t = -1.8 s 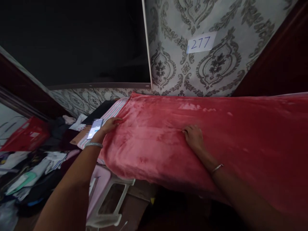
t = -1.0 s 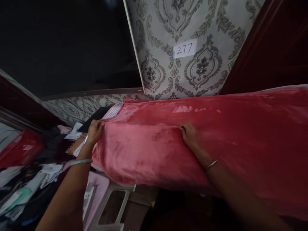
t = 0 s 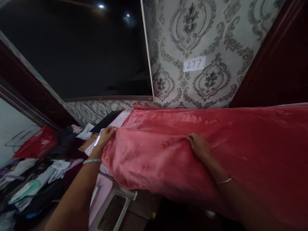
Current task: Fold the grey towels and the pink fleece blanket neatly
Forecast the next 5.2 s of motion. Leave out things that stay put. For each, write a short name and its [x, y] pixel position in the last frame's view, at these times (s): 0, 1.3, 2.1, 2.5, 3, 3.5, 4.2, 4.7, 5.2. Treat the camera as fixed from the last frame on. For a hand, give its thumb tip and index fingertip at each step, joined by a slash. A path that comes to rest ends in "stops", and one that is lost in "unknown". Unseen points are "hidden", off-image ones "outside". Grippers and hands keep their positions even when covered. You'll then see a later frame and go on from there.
pink fleece blanket: [209, 154] [225, 169] [225, 164] [229, 164] [225, 166] [225, 168] [246, 201] [236, 149] [214, 146]
left hand: [117, 128]/[115, 131] [115, 132]/[113, 135] [116, 147]/[115, 142] [111, 141]/[111, 139] [110, 144]/[112, 138] [106, 141]/[105, 142] [78, 124]/[78, 123] [28, 81]/[26, 84] [109, 96]/[110, 96]
right hand: [188, 137]/[188, 140] [199, 146]/[196, 147] [199, 149]/[197, 142] [204, 147]/[200, 146] [220, 152]/[215, 154] [211, 159]/[214, 160] [261, 151]/[255, 146] unknown

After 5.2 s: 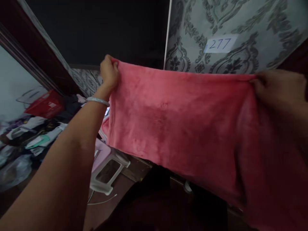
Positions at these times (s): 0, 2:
pink fleece blanket: [212, 132] [194, 138]
left hand: [115, 63]/[117, 63] [114, 106]/[114, 106]
right hand: [249, 75]/[255, 77] [192, 128]/[182, 120]

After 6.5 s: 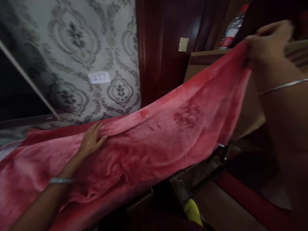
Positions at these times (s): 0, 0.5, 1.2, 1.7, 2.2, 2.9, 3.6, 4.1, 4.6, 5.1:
pink fleece blanket: [120, 154] [136, 147] [125, 155] [119, 155] [122, 151] [120, 157] [112, 163] [109, 165] [110, 164] [111, 160]
left hand: [104, 135]/[100, 125] [168, 105]/[165, 91] [134, 136]/[129, 134] [125, 162]/[113, 150] [124, 159]/[120, 148] [127, 161]/[118, 145] [128, 136]/[128, 136] [142, 184]/[148, 170] [155, 179]/[159, 173] [168, 130]/[169, 133]
right hand: [246, 44]/[253, 36] [220, 53]/[217, 43] [185, 138]/[180, 134] [186, 150]/[180, 141] [195, 145]/[189, 140] [193, 147]/[186, 140] [205, 130]/[200, 126] [202, 131]/[198, 128] [203, 132]/[200, 129] [184, 144]/[184, 122]

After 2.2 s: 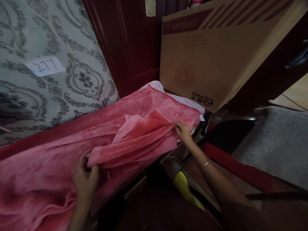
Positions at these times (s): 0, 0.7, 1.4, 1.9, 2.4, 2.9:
pink fleece blanket: [91, 154] [89, 161] [78, 170] [79, 173] [79, 171] [70, 171]
left hand: [96, 161]/[91, 150] [98, 163]/[89, 147] [91, 136]/[94, 136] [123, 179]/[126, 165] [132, 173]/[136, 166] [135, 120]/[136, 123]
right hand: [175, 127]/[169, 124] [172, 130]/[165, 124] [180, 111]/[176, 108] [177, 113]/[175, 110] [179, 113]/[178, 110] [157, 132]/[155, 107]

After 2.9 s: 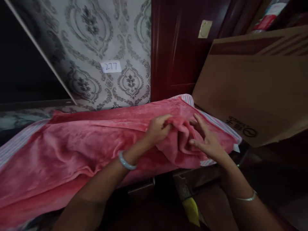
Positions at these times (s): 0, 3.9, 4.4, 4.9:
pink fleece blanket: [113, 144] [128, 134] [123, 136] [124, 136]
left hand: [172, 123]/[172, 126] [148, 140]/[149, 138] [135, 136]/[139, 135] unknown
right hand: [187, 141]/[191, 118] [204, 124]/[204, 112] [218, 113]/[215, 110] [222, 127]/[221, 127]

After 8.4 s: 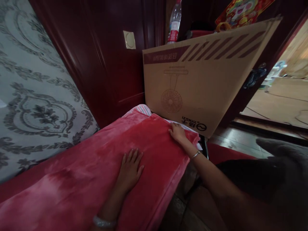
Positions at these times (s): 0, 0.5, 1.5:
pink fleece blanket: [89, 186] [87, 180] [86, 182]
right hand: [169, 129]/[170, 124] [156, 118]/[156, 118] [155, 128]/[154, 123]

